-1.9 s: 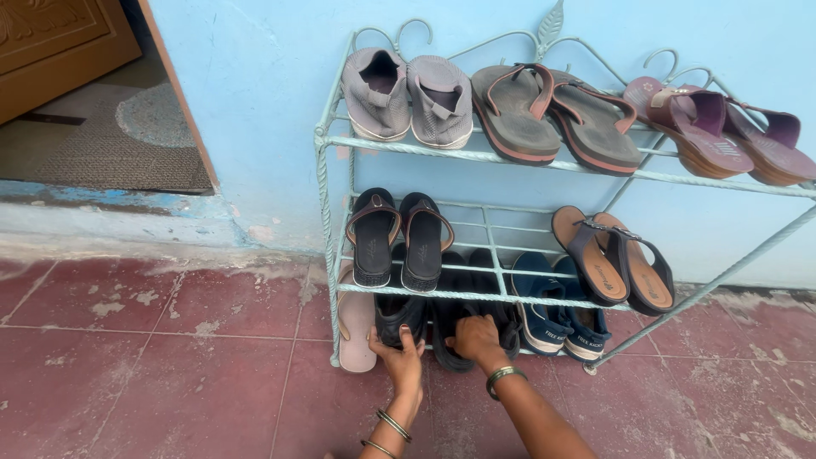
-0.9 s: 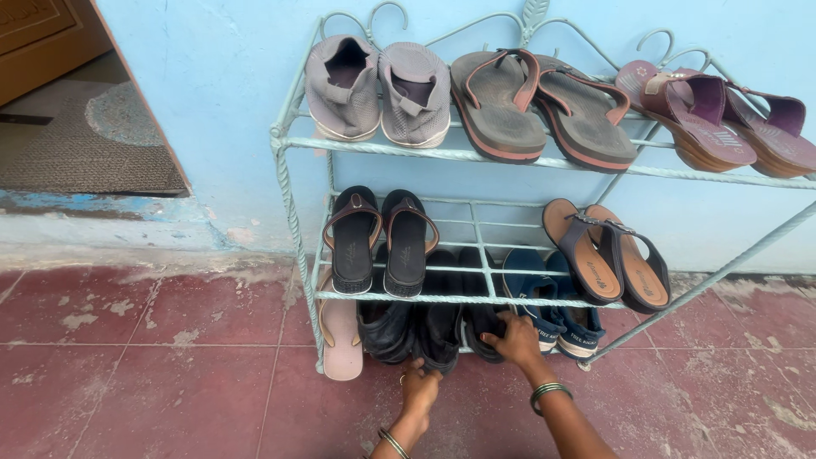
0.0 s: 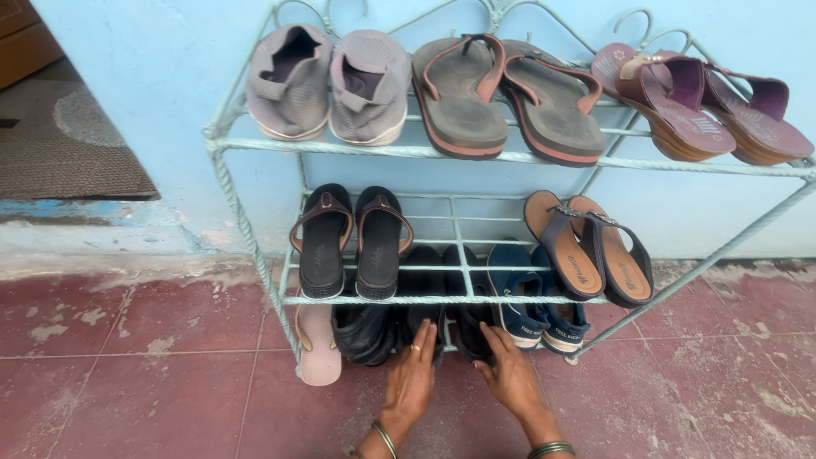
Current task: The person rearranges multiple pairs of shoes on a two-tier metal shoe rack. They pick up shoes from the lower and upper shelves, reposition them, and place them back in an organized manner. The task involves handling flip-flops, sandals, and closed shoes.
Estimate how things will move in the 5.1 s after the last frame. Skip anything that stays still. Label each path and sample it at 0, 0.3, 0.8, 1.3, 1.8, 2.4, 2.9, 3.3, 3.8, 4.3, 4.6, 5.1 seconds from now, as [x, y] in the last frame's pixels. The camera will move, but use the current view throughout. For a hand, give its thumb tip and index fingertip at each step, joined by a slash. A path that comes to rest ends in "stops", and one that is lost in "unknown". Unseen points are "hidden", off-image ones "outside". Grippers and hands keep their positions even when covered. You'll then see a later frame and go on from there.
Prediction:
tan sandal with dark strap: [564, 245] [564, 245] [564, 245] [564, 245] [559, 244] [440, 249] [416, 253] [416, 253] [416, 253] [425, 248] [428, 245] [440, 241]
tan sandal with dark strap: [615, 252] [615, 252] [615, 252] [615, 252] [615, 252] [615, 252] [612, 247] [569, 247] [474, 244] [475, 247] [565, 235] [607, 241]
black closed shoe: [469, 305] [472, 308] [466, 325] stops
left hand: [426, 370]/[427, 324] [430, 360]/[435, 339] [431, 379]/[430, 332] [410, 378]/[429, 328] [444, 358]/[436, 326] [391, 312]/[393, 285] [400, 322]/[397, 286] [425, 350]/[442, 315] [429, 351]/[437, 331] [430, 303]/[423, 257] [421, 306]/[422, 260] [464, 289]/[438, 256]
right hand: [474, 365]/[484, 319] [486, 344]/[495, 316] [529, 339]/[539, 330] [534, 350]/[547, 346] [554, 283]/[588, 269] [422, 292]/[448, 272] [558, 257]/[603, 245] [557, 279]/[578, 258] [456, 284]/[480, 256] [462, 291]/[482, 262] [558, 279]/[574, 258] [595, 273]/[612, 251]

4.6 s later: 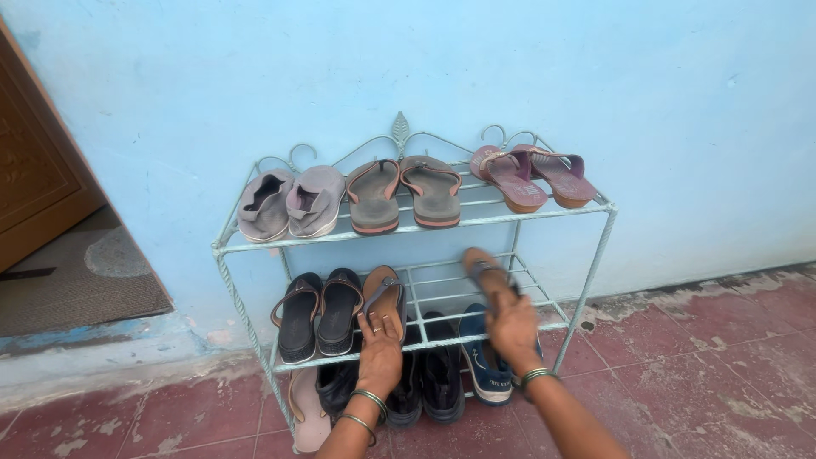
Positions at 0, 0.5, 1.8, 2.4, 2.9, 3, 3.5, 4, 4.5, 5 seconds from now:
black flip-flop with brown strap: [298, 317] [298, 317] [298, 317] [298, 317] [299, 312] [306, 312] [416, 301] [424, 310] [416, 309] [346, 302]
black flip-flop with brown strap: [338, 311] [338, 311] [347, 305] [457, 292] stops
tan sandal with dark strap: [384, 303] [391, 299] [492, 292] stops
tan sandal with dark strap: [492, 280] [528, 280] stops
left hand: [386, 354]/[382, 317] [417, 333]/[393, 311] [357, 328]/[346, 315] [490, 323]/[467, 293] [320, 329]/[290, 313] [328, 332]/[304, 316] [447, 330]/[418, 302] [423, 318]/[397, 278] [434, 353]/[411, 311] [365, 339]/[335, 307]
right hand: [488, 314]/[497, 295] [519, 305]/[530, 286] [513, 302]/[532, 288] [515, 300]/[535, 289] [512, 302]/[530, 289] [514, 302]/[531, 290] [515, 301]/[532, 290] [504, 303]/[520, 284] [449, 338]/[449, 308] [449, 349]/[452, 306]

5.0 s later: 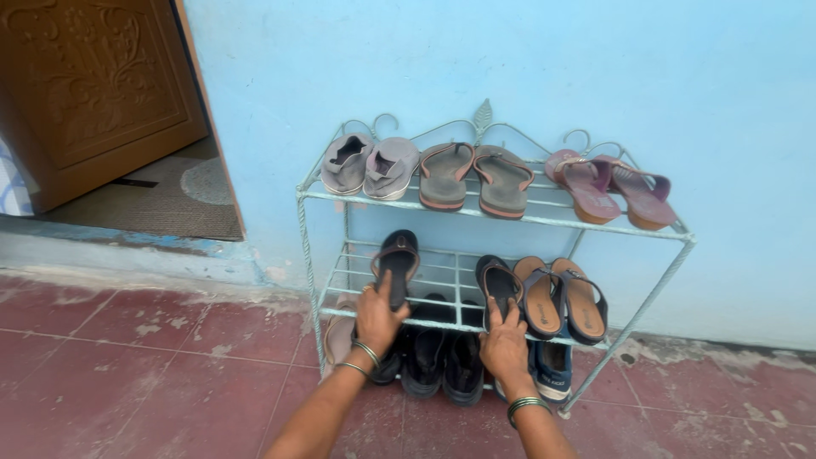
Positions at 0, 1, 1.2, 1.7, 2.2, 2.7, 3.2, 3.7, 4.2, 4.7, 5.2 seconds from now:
black flip-flop with brown strap: [396, 268] [342, 278] stops
black flip-flop with brown strap: [498, 289] [482, 289] [418, 275] [378, 282] stops
tan sandal with dark strap: [539, 297] [539, 297] [539, 297] [539, 297] [524, 291] [418, 279] [418, 286] stops
tan sandal with dark strap: [581, 301] [581, 301] [581, 301] [581, 301] [581, 301] [581, 301] [574, 297] [454, 284] stops
maroon wedge sandal: [583, 186] [583, 186] [583, 186] [583, 186] [583, 186] [583, 186] [583, 186] [583, 186] [578, 182] [572, 293] [501, 290]
left hand: [406, 306]/[385, 270] [358, 346]/[335, 311] [360, 344]/[338, 309] [364, 342]/[345, 308] [374, 344]/[353, 309] [383, 355]/[368, 311] [384, 349]/[365, 316] [388, 358]/[380, 326] stops
right hand: [483, 336]/[495, 296] [460, 311]/[472, 285] [400, 295]/[417, 274] [387, 301]/[402, 281] [503, 311]/[518, 295] [390, 306]/[404, 290] [558, 322]/[582, 304] [436, 307]/[462, 296] [557, 203]/[585, 193] [529, 354]/[549, 339] [479, 317]/[493, 303]

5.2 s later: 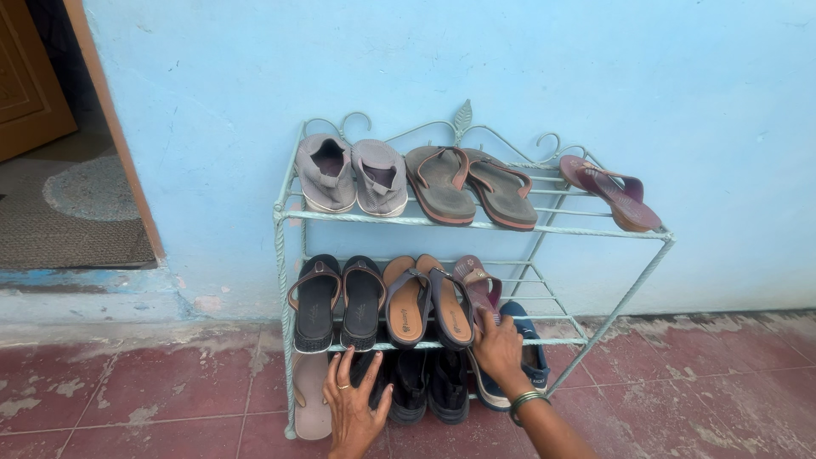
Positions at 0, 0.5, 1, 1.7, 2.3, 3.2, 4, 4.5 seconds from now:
maroon wedge sandal: [613, 194] [604, 181] [592, 296] [534, 295] [539, 305] stops
grey flip-flop with orange strap: [440, 185] [440, 185] [440, 185] [440, 185] [444, 176] [496, 190] [558, 192] [558, 192]
grey flip-flop with orange strap: [501, 190] [501, 190] [501, 190] [501, 190] [507, 179] [608, 186] [606, 194] [611, 195]
grey slip-on shoe: [380, 179] [380, 179] [380, 179] [380, 179] [380, 179] [380, 179] [385, 173] [456, 178]
left hand: [391, 389]/[379, 355] [392, 395]/[384, 362] [409, 422]/[406, 384] [470, 344]/[461, 323] [469, 246]/[485, 203] [532, 242]/[545, 227] [427, 199]/[398, 176] [519, 208]/[506, 204]
right hand: [473, 326]/[483, 309] [600, 198]/[627, 186] [581, 348]/[592, 327] [514, 327]/[526, 307] [485, 229]/[506, 189] [614, 232]/[623, 207] [606, 233]/[622, 209] [607, 233]/[625, 208]

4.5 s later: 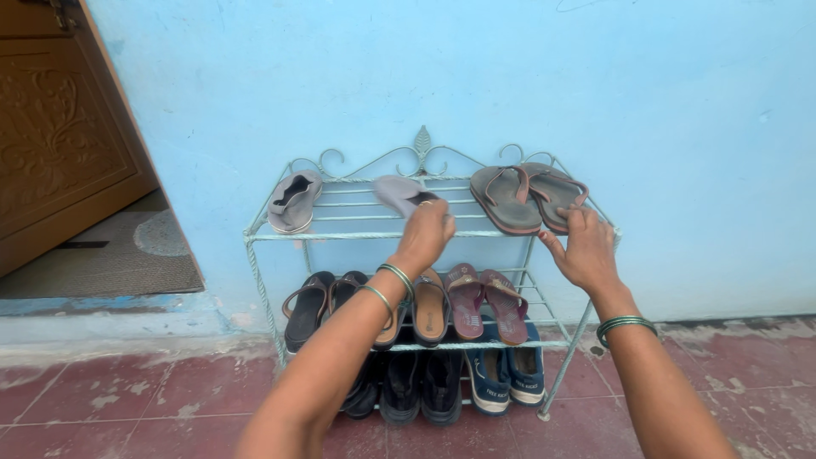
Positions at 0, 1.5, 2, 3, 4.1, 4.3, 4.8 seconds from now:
tan sandal with dark strap: [388, 329] [388, 329] [388, 329] [388, 329] [388, 329] [388, 329] [383, 303]
tan sandal with dark strap: [430, 307] [430, 307] [430, 307] [430, 307] [429, 300] [446, 298] [448, 303]
maroon wedge sandal: [465, 302] [465, 302] [465, 302] [464, 301] [484, 301] stops
grey slip-on shoe: [407, 198] [451, 203] stops
left hand: [453, 219]/[444, 216] [407, 253]/[397, 226] [371, 381]/[363, 344] [357, 369]/[346, 340] [327, 388]/[303, 359] [333, 380]/[307, 351] [345, 369]/[321, 339]
right hand: [541, 234]/[561, 209] [542, 237]/[567, 209] [526, 251]/[578, 216] [461, 326]/[473, 303] [420, 331]/[429, 307] [432, 330]/[439, 305] [352, 334]/[370, 314]

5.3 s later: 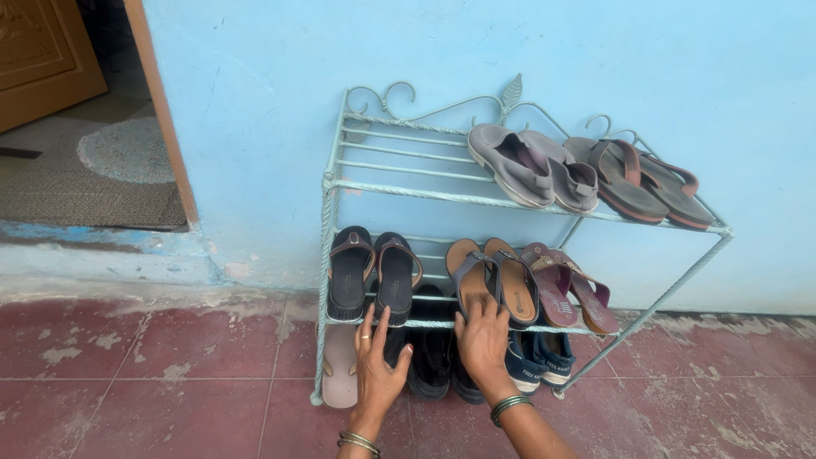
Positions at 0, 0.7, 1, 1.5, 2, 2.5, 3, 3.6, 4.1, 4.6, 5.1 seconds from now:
black flip-flop with brown strap: [349, 273] [349, 273] [349, 273] [357, 268] [396, 277] [356, 271] [359, 269] [355, 267] stops
black flip-flop with brown strap: [395, 278] [429, 275] [434, 280] [434, 280] [434, 280] [434, 280] [434, 280] [434, 280] [431, 274] [417, 268] [398, 271]
left hand: [410, 348]/[387, 308] [370, 332]/[343, 302] [376, 325]/[368, 302] [371, 307]/[367, 289] [415, 316]/[404, 298] [376, 309]/[362, 296] [371, 308]/[365, 292] [367, 313]/[366, 296] [368, 320]/[364, 292] [376, 321]/[366, 293] [375, 316]/[366, 295]
right hand: [458, 315]/[472, 294] [410, 307]/[413, 285] [424, 302]/[436, 276] [434, 311]/[443, 277] [427, 330]/[445, 279] [426, 328]/[443, 278] [425, 326]/[442, 277] [420, 318]/[437, 283] [405, 308]/[418, 276] [394, 305]/[393, 288] [397, 301]/[406, 276]

